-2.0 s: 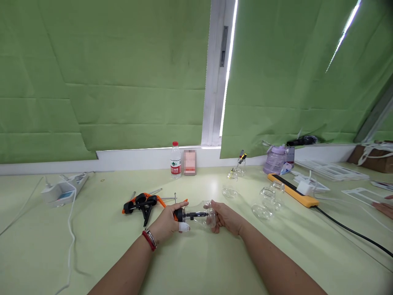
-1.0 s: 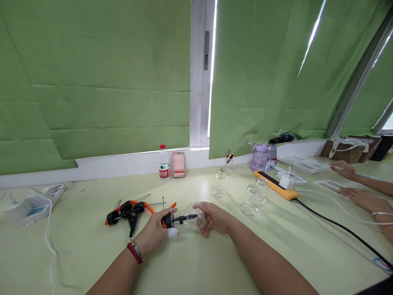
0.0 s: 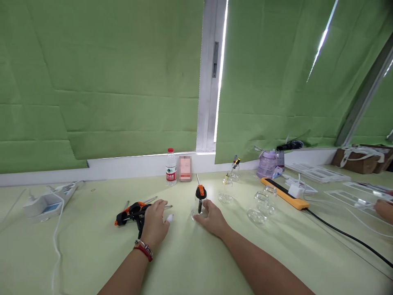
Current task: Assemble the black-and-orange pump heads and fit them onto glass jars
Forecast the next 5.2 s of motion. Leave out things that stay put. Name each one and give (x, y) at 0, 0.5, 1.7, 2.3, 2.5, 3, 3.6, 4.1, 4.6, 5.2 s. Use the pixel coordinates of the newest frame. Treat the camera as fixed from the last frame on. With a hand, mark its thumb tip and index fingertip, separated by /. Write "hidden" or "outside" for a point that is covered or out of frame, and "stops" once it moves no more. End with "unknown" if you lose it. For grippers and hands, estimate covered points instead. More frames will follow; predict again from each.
black-and-orange pump head: (201, 194) (205, 180) (213, 178) stops
clear glass jar: (200, 211) (203, 194) (212, 191) stops
black-and-orange pump head: (143, 212) (149, 208) (163, 209) (162, 213) (162, 211) (162, 212) (161, 211) (171, 216) (177, 219) (173, 222)
clear glass jar: (227, 192) (227, 192) (232, 193) (233, 190) (232, 183) (213, 184) (209, 203) (204, 216) (200, 219) (196, 220)
left hand: (169, 214)/(168, 203) (150, 215)/(151, 204) (164, 208)/(164, 199) (168, 205)/(166, 204) (166, 204)/(166, 207) (165, 204)/(165, 203) (163, 203)/(163, 207) (174, 205)/(172, 212) (179, 208)/(180, 216) (176, 206)/(178, 222)
right hand: (196, 216)/(201, 205) (199, 196)/(208, 188) (222, 193)/(241, 184) (224, 191)/(236, 189) (225, 189)/(238, 188) (209, 192)/(217, 178) (215, 199)/(216, 192) (209, 210)/(209, 204) (205, 213)/(205, 207) (200, 229)/(201, 208)

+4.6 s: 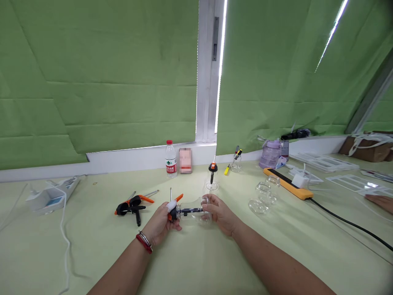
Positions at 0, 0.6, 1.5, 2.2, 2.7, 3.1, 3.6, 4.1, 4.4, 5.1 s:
clear glass jar: (198, 211) (194, 212) (192, 216) (197, 221) (196, 218) (194, 215) (195, 215) (197, 219) (201, 213) (205, 213)
left hand: (177, 201)/(178, 208) (174, 198)/(177, 214) (172, 200)/(171, 218) (174, 199)/(176, 213) (175, 200)/(174, 213) (172, 198)/(173, 212) (171, 200)/(174, 213) (172, 200)/(176, 214) (180, 207)/(178, 193) (188, 228)/(189, 206)
right hand: (204, 205)/(204, 199) (198, 220)/(199, 200) (198, 233)/(195, 206) (202, 202)/(198, 213) (206, 200)/(198, 199) (199, 215)/(196, 208) (200, 214)/(198, 195) (200, 213)/(197, 211) (207, 203)/(200, 206) (209, 198)/(203, 209)

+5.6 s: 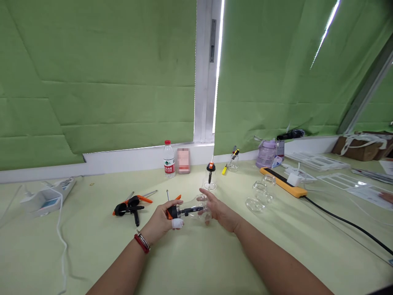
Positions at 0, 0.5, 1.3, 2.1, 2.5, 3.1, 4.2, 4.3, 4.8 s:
black-and-orange pump head: (174, 212) (174, 214) (175, 215) (171, 211) (171, 211) (173, 213) (224, 169) (222, 170) (226, 172)
clear glass jar: (198, 209) (199, 212) (201, 215) (195, 208) (195, 209) (197, 213) (226, 186) stops
black-and-orange pump head: (133, 203) (133, 203) (133, 203) (133, 203) (133, 203) (133, 203) (136, 201) (137, 201) (147, 202)
left hand: (185, 223)/(184, 203) (185, 226)/(185, 204) (185, 226)/(186, 206) (181, 219)/(181, 201) (182, 220)/(181, 199) (185, 223)/(182, 198) (146, 207)/(145, 201) (146, 206)/(145, 201) (151, 203)/(150, 199)
right hand: (206, 201)/(200, 192) (207, 196)/(198, 207) (208, 194)/(198, 205) (205, 202)/(199, 192) (203, 202)/(197, 195) (201, 220)/(196, 199) (221, 186)/(231, 182) stops

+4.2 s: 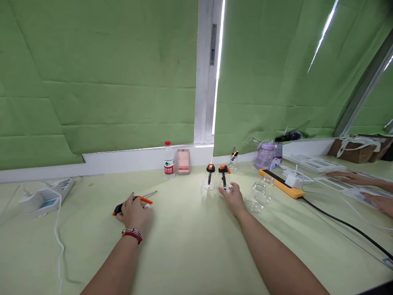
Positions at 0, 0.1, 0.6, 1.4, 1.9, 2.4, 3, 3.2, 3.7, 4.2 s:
black-and-orange pump head: (136, 202) (137, 202) (148, 203) (161, 208) (160, 208) (164, 210) (165, 210) (164, 210) (165, 205) (162, 203)
clear glass jar: (255, 199) (255, 199) (255, 199) (255, 199) (254, 198) (254, 198) (215, 204) (210, 203) (208, 204) (211, 196)
left hand: (146, 207)/(144, 202) (146, 207)/(145, 202) (151, 204)/(150, 200) (160, 203)/(162, 200) (155, 203)/(159, 200) (163, 203)/(166, 205) (171, 216)/(170, 202) (170, 218)/(171, 204) (172, 213)/(168, 201) (171, 208)/(165, 197)
right hand: (221, 187)/(230, 183) (220, 188)/(230, 183) (221, 189)/(230, 184) (223, 189)/(231, 183) (233, 183)/(238, 172) (250, 186)/(250, 183) (211, 199)/(214, 181) (208, 206)/(214, 181) (207, 219)/(206, 197) (214, 208)/(214, 187)

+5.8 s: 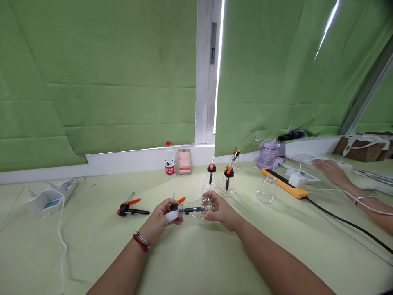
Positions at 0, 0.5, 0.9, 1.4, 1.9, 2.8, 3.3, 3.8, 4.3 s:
black-and-orange pump head: (175, 209) (173, 212) (174, 214) (174, 211) (169, 211) (174, 215) stops
clear glass jar: (199, 209) (197, 211) (198, 213) (197, 211) (193, 215) stops
left hand: (180, 212)/(180, 205) (181, 221)/(184, 205) (182, 222)/(184, 207) (179, 208)/(181, 206) (173, 199)/(177, 206) (178, 203)/(182, 206) (175, 200)/(179, 213) (174, 200)/(176, 213) (172, 201)/(174, 213)
right hand: (205, 218)/(204, 198) (203, 226)/(202, 201) (202, 224)/(202, 201) (201, 224)/(202, 200) (196, 235)/(197, 206) (200, 217)/(198, 207) (201, 214)/(199, 204) (206, 200)/(198, 199) (204, 203)/(196, 206)

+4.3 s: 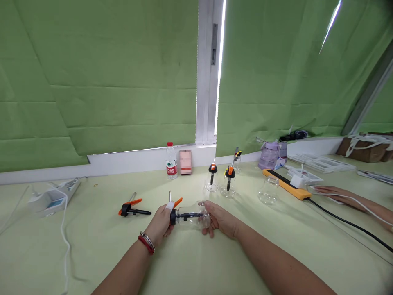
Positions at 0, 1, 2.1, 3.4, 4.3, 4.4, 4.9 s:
right hand: (205, 203)/(198, 206) (206, 208)/(199, 201) (205, 204)/(199, 220) (205, 205)/(197, 209) (203, 214)/(198, 199) (203, 210)/(197, 203) (205, 203)/(199, 209)

